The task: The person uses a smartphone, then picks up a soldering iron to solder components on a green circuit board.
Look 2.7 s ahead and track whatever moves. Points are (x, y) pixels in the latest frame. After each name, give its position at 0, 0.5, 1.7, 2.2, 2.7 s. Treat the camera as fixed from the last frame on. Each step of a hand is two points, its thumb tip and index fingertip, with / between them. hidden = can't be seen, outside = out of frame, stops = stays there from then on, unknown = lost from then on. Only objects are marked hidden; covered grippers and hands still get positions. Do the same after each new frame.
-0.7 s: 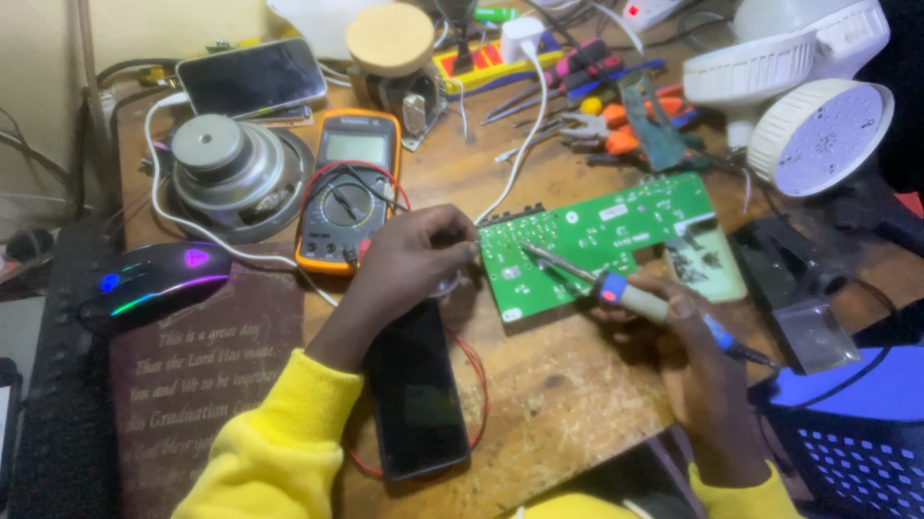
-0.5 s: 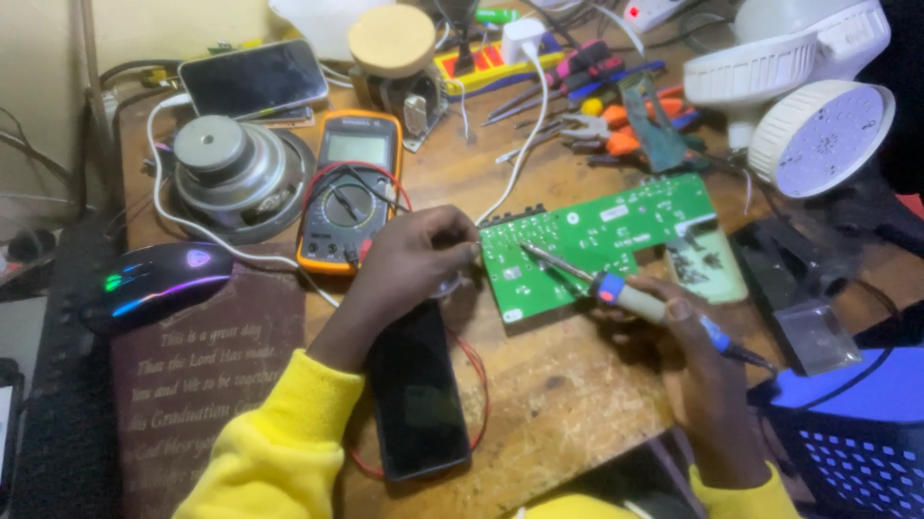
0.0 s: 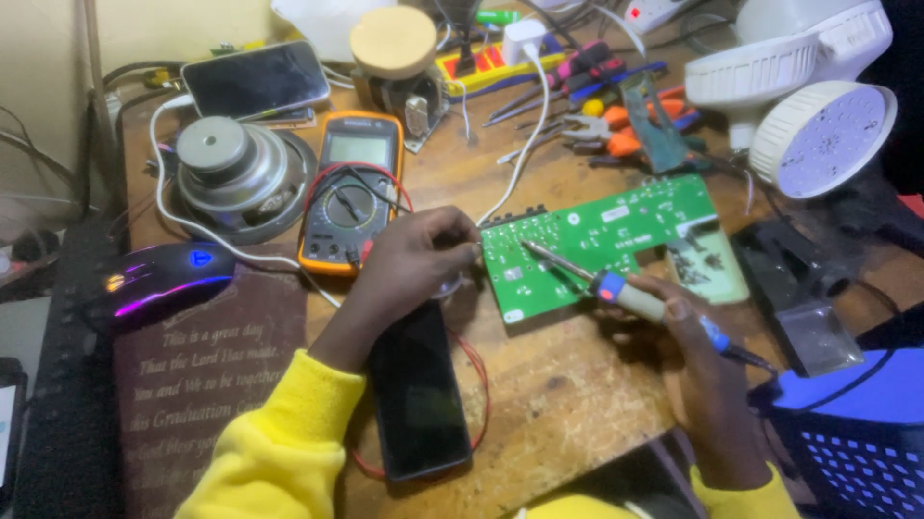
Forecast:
left hand: (474, 253)/(478, 250) (475, 253)/(477, 251) (474, 253)/(478, 250) (476, 252)/(477, 250) (488, 231)/(483, 236)
right hand: (671, 301)/(634, 280) (654, 310)/(628, 286) (652, 311)/(629, 286) (645, 311)/(621, 284) (643, 316)/(622, 284)

